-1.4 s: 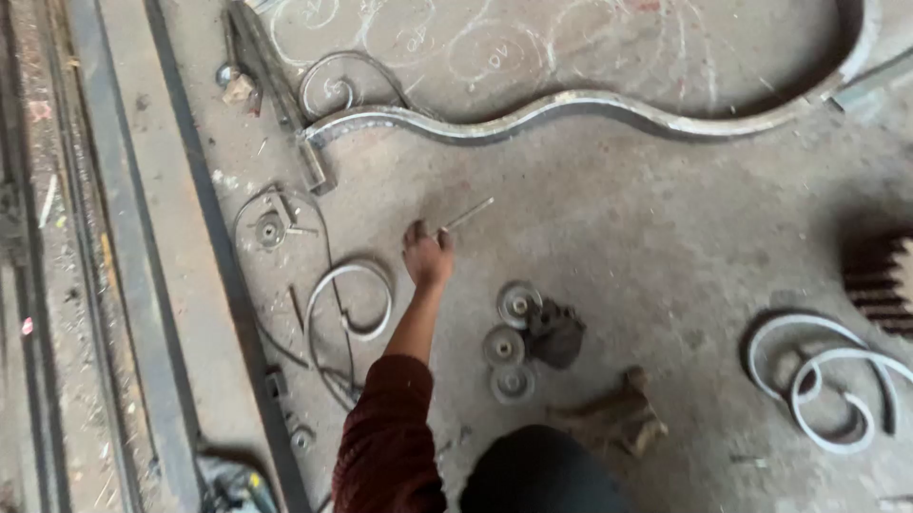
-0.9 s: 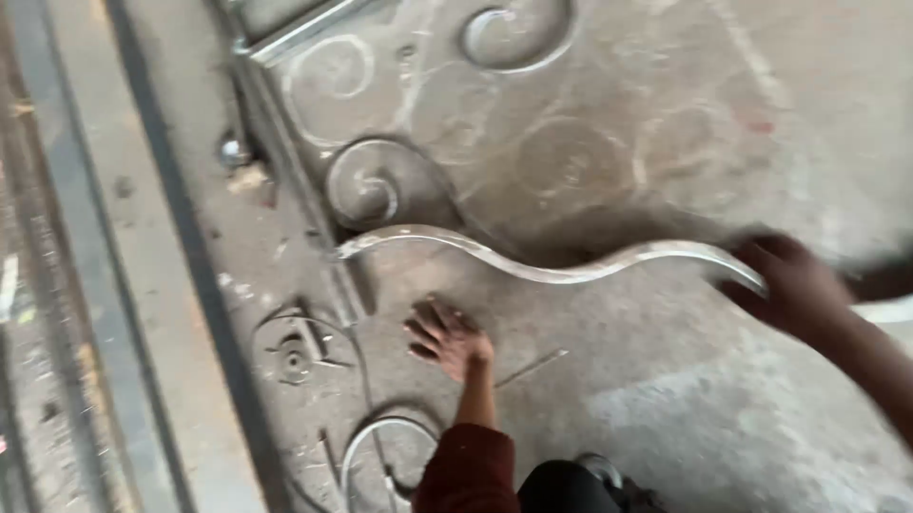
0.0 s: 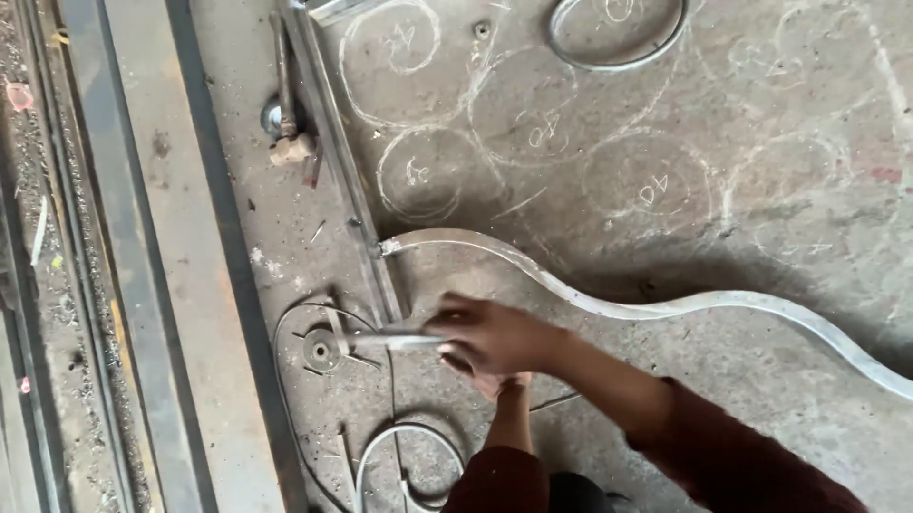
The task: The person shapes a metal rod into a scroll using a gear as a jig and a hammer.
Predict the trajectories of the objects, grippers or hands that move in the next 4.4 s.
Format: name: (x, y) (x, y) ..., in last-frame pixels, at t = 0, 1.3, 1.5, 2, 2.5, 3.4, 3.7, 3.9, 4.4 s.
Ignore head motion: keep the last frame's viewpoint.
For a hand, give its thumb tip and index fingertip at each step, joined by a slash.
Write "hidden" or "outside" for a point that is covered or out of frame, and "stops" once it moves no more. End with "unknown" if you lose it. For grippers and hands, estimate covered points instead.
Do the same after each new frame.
large steel rod scroll: (616, 31) outside outside outside outside outside outside outside outside
small steel rod scroll: (402, 339) (431, 292) (431, 292) hidden hidden hidden hidden hidden hidden
left hand: (506, 328)/(479, 305) (530, 238)/(513, 210) (536, 215)/(514, 190) outside outside outside outside outside outside
right hand: (450, 345)/(424, 330) outside outside outside outside outside outside outside outside

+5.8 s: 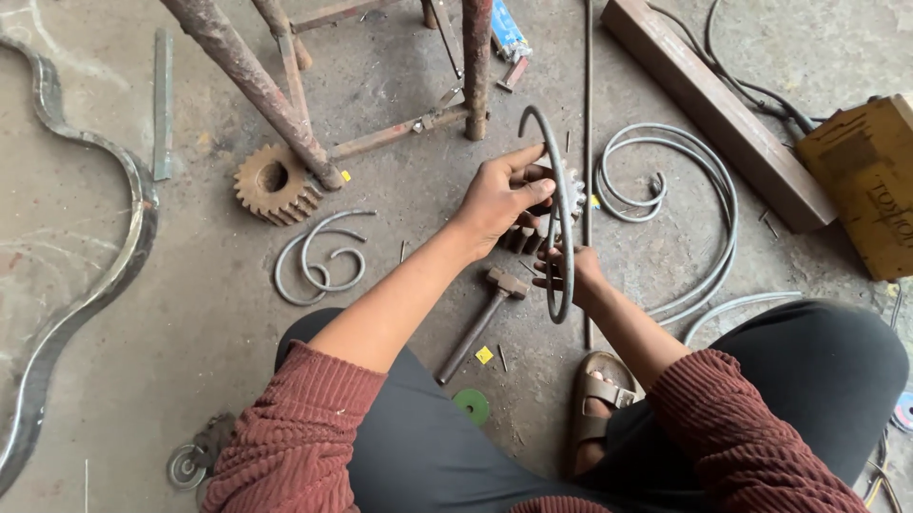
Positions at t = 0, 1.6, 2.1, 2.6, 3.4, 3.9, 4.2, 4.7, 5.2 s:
large steel rod scroll: (556, 214) (503, 224) (530, 230) (533, 220) (558, 245) (551, 241) (541, 240) (535, 234) (523, 231)
metal-handled hammer: (484, 318) (484, 318) (510, 315) (543, 362) (705, 163) (761, 112) (616, 176) (581, 189) (752, 120)
left hand: (553, 186)/(551, 146) (440, 260)/(461, 271) (457, 250)/(471, 261) (465, 214)/(475, 227) (484, 207)/(483, 240) (481, 211)/(489, 240) (473, 213)/(483, 241) (458, 214)/(472, 240) (439, 225)/(461, 248)
right hand: (554, 250)/(548, 249) (509, 319)/(509, 316) (479, 344)/(486, 331) (519, 357)/(522, 351) (681, 225)/(667, 219) (658, 192)/(632, 180) (608, 215)/(611, 238) (584, 219)/(598, 228) (651, 168)/(656, 161)

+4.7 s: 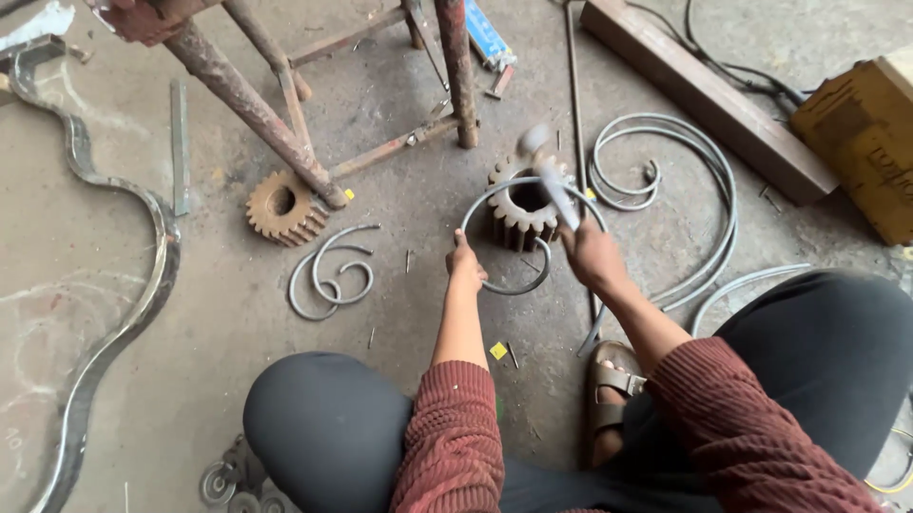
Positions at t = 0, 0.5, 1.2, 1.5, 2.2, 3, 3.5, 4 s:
large steel rod scroll: (531, 237) (519, 235) (507, 230) (498, 218) (494, 226) (495, 219) (482, 217) (480, 212)
metal-handled hammer: (553, 185) (681, 101) (609, 128) (552, 137) (604, 104) (674, 106) (580, 131) (558, 177)
left hand: (454, 226)/(471, 249) (438, 237)/(461, 257) (433, 240)/(460, 261) (427, 243)/(452, 260) (418, 256)/(444, 267) (419, 257)/(453, 264) (411, 263)/(446, 264) (412, 259)/(448, 261)
right hand: (570, 215)/(586, 223) (614, 158)/(619, 151) (574, 186)/(588, 181) (563, 199)/(579, 210) (602, 175)/(606, 185) (625, 180)/(632, 180) (580, 209)/(590, 214) (571, 235)/(583, 241)

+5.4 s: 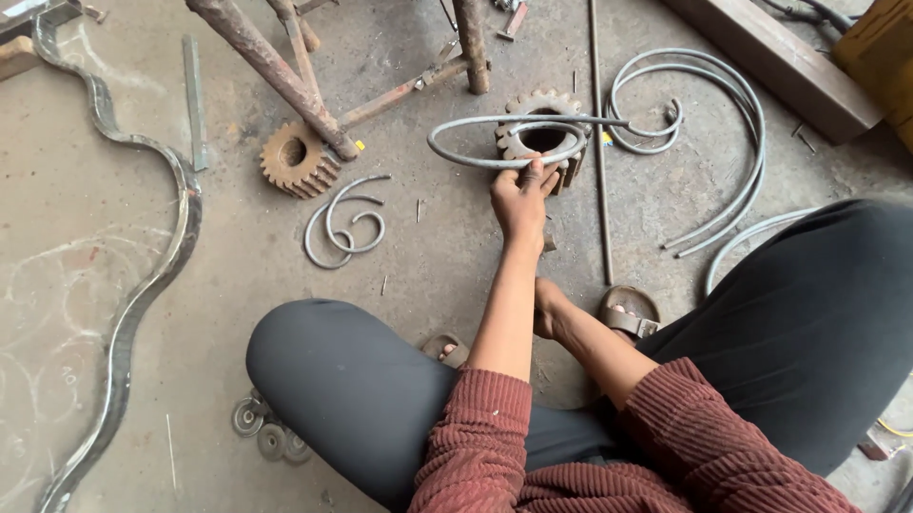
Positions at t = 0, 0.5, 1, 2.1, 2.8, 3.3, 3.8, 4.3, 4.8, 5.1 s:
large steel rod scroll: (516, 140) (517, 136) (514, 133) (483, 186) (483, 184) (476, 167) (497, 146) (498, 147) (516, 142) (546, 152)
metal-handled hammer: (542, 271) (540, 269) (538, 277) (580, 177) (571, 111) (572, 222) (565, 275) stops
left hand: (536, 159)/(541, 157) (532, 154)/(537, 151) (532, 151)/(537, 146) (416, 231)/(442, 238) (419, 236)/(445, 235) (424, 202)/(444, 210) (468, 159)/(494, 162) (431, 172)/(494, 165) (441, 172)/(444, 177) (461, 189)/(489, 206)
right hand: (519, 281)/(505, 290) (515, 280)/(506, 289) (504, 296)/(505, 309) (572, 218)/(583, 213) (574, 166)/(594, 163) (552, 263)/(554, 269) (569, 232)/(607, 208) (579, 172)/(613, 132) (579, 99)/(584, 91) (599, 78)/(612, 79)

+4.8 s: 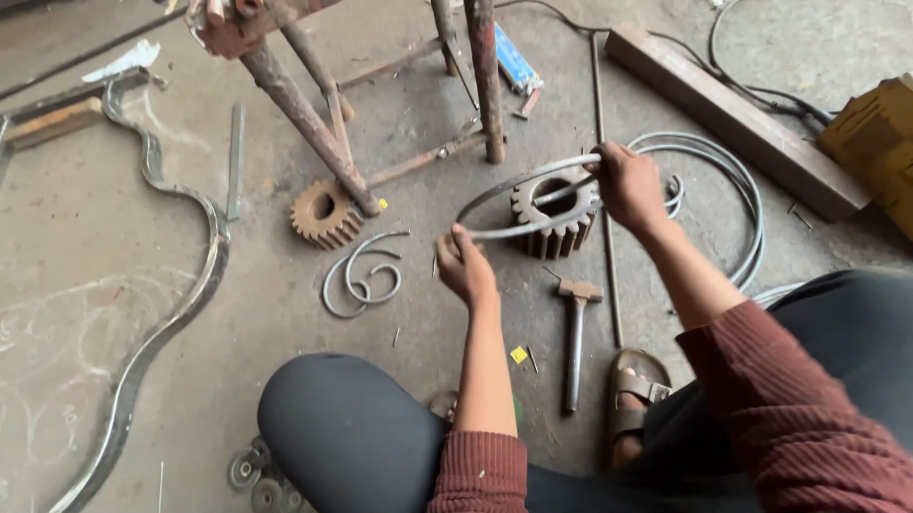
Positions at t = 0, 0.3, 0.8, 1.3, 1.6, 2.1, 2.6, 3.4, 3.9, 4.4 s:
large steel rod scroll: (531, 200) (557, 209) (561, 260) (568, 256) (569, 247) (572, 248) (565, 261) (546, 241) (534, 246) (525, 231)
metal-handled hammer: (576, 335) (576, 335) (576, 335) (569, 334) (578, 320) (591, 293) (560, 139) (583, 158) (571, 186) (610, 129)
left hand: (459, 223)/(460, 228) (475, 240)/(501, 257) (498, 244)/(509, 269) (501, 243)/(516, 264) (501, 238)/(516, 259) (501, 234)/(515, 257) (499, 245)/(512, 268) (479, 244)/(496, 266) (467, 248)/(488, 268) (459, 243)/(483, 261)
right hand: (590, 164)/(595, 158) (608, 146)/(619, 148) (547, 338)/(560, 334) (559, 367)/(567, 324) (572, 358)/(582, 360) (609, 358)/(619, 372) (579, 189)/(589, 203) (584, 192)/(589, 219) (587, 205)/(597, 219) (606, 183)/(614, 196)

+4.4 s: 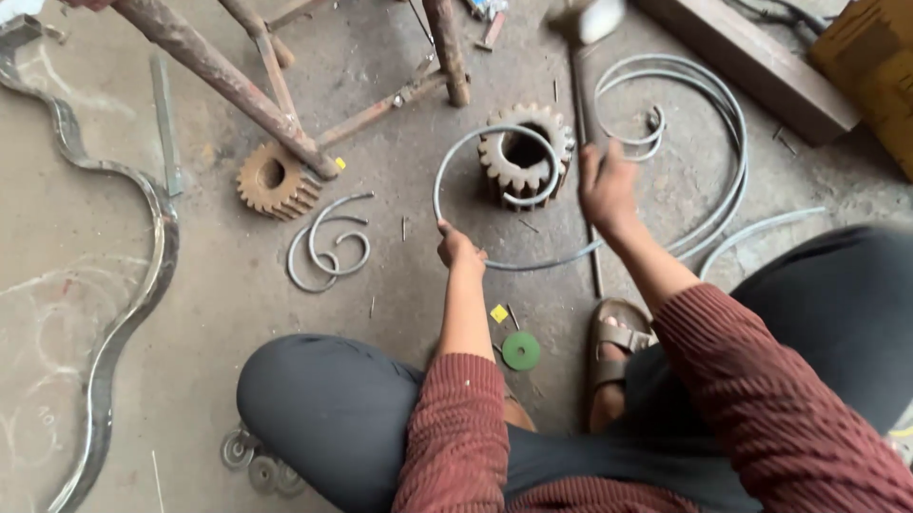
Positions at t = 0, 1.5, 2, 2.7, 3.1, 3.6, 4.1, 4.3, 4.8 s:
large steel rod scroll: (506, 200) (516, 167) (523, 163) (516, 156) (490, 147) (447, 183) (457, 185) (458, 192) (458, 211)
metal-handled hammer: (588, 88) (648, 92) (653, 100) (701, 81) (752, 67) (686, 75) (574, 140) (562, 158) (541, 178)
left hand: (438, 218)/(464, 234) (505, 190)/(509, 180) (523, 183)/(530, 172) (558, 177)/(550, 162) (543, 174)/(528, 174) (505, 207)/(501, 209) (514, 208)/(509, 210) (514, 214)/(510, 214) (521, 236)/(516, 232)
right hand: (587, 146)/(596, 160) (631, 141)/(629, 164) (637, 144)/(633, 162) (667, 152)/(658, 167) (695, 142)/(688, 154) (662, 158)/(654, 171) (567, 196)/(582, 202) (567, 202)/(583, 211) (557, 219)/(577, 225)

